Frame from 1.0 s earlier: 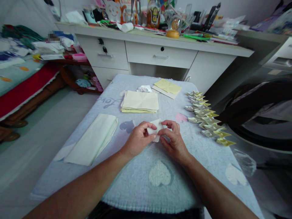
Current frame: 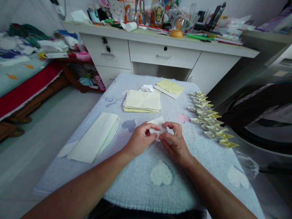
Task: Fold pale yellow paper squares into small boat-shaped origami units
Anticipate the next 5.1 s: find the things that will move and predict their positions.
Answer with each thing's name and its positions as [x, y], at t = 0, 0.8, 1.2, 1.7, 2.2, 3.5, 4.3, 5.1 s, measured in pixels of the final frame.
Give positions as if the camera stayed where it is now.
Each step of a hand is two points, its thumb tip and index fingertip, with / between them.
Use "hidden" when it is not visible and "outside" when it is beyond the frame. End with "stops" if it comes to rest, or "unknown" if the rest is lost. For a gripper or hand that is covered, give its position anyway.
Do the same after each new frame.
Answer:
left hand: [156, 135]/[160, 129] [159, 134]/[160, 131] [158, 136]/[161, 136] [161, 143]/[162, 139] [161, 137]/[160, 135] [155, 135]/[158, 132] [153, 135]/[162, 130] [155, 138]/[164, 129]
right hand: [164, 138]/[159, 138] [164, 138]/[158, 138] [164, 137]/[158, 137] [168, 135]/[165, 134] [166, 139]/[165, 134] [162, 139]/[163, 135] [164, 139]/[163, 139] [162, 138]/[161, 134]

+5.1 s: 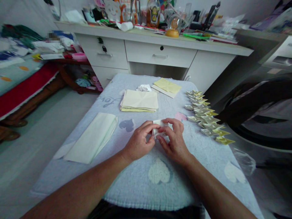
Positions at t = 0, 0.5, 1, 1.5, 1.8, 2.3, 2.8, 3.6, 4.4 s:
small folded pale paper square: [159, 129] [159, 129] [158, 131] [161, 129] [160, 130] [154, 137] [153, 139] [151, 140] [156, 138]
left hand: [152, 137]/[162, 128] [157, 133]/[158, 126] [154, 130]/[155, 126] [153, 128]/[159, 129] [156, 132]/[159, 130] [156, 132]/[155, 133] [153, 126]/[155, 134] [154, 128]/[153, 130] [153, 129]/[152, 129]
right hand: [160, 136]/[159, 132] [163, 132]/[170, 117] [167, 138]/[158, 131] [165, 131]/[163, 132] [164, 131]/[162, 131] [157, 137]/[154, 139] [158, 134]/[159, 142] [158, 135]/[160, 142] [162, 131]/[163, 136]

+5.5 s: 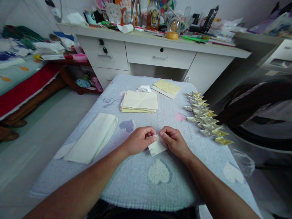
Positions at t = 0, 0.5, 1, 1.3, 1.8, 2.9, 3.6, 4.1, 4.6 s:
small folded pale paper square: [157, 145] [157, 136] [158, 138] stops
left hand: [156, 139]/[154, 141] [152, 133]/[152, 122] [153, 139]/[158, 133] [154, 140]/[159, 138] [155, 143]/[160, 146] [156, 145]/[159, 142] [157, 146]/[160, 143] [156, 140]/[159, 132] [154, 132]/[157, 129]
right hand: [160, 133]/[161, 139] [162, 132]/[164, 127] [161, 132]/[161, 129] [160, 135]/[164, 123] [162, 131]/[165, 122] [163, 131]/[167, 119] [162, 128]/[166, 119] [163, 136]/[165, 130] [164, 131]/[166, 127]

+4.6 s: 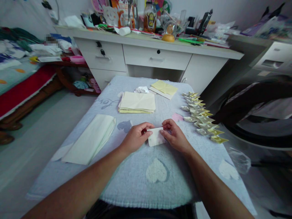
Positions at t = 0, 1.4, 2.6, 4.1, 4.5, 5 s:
left hand: [152, 132]/[154, 129] [152, 140]/[154, 138] [150, 135]/[149, 136] [148, 132]/[145, 134] [147, 132]/[145, 134] [153, 136]/[156, 137]
right hand: [161, 131]/[163, 127] [159, 140]/[158, 140] [160, 134]/[161, 136] stops

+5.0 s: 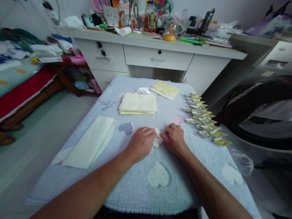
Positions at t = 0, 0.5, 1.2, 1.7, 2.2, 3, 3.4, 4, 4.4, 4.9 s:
left hand: [154, 138]/[157, 139] [156, 148]/[163, 142] [158, 146]/[161, 142] [159, 149]/[161, 142] [159, 149]/[161, 141] [159, 149]/[162, 141] [158, 149]/[162, 141] [158, 149]/[161, 142] [156, 150]/[156, 143] [155, 149]/[150, 145]

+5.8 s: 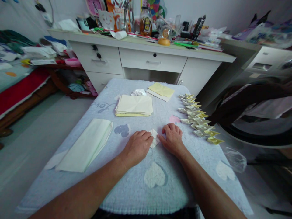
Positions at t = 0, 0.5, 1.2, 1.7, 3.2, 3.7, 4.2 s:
left hand: [151, 143]/[152, 142] [151, 143]/[153, 142] [151, 136]/[150, 136] [152, 135]/[151, 134] [150, 132]/[148, 133] [151, 135]/[149, 135] [152, 136]/[151, 137]
right hand: [159, 135]/[163, 133] [163, 135]/[163, 132] [158, 139]/[158, 136] stops

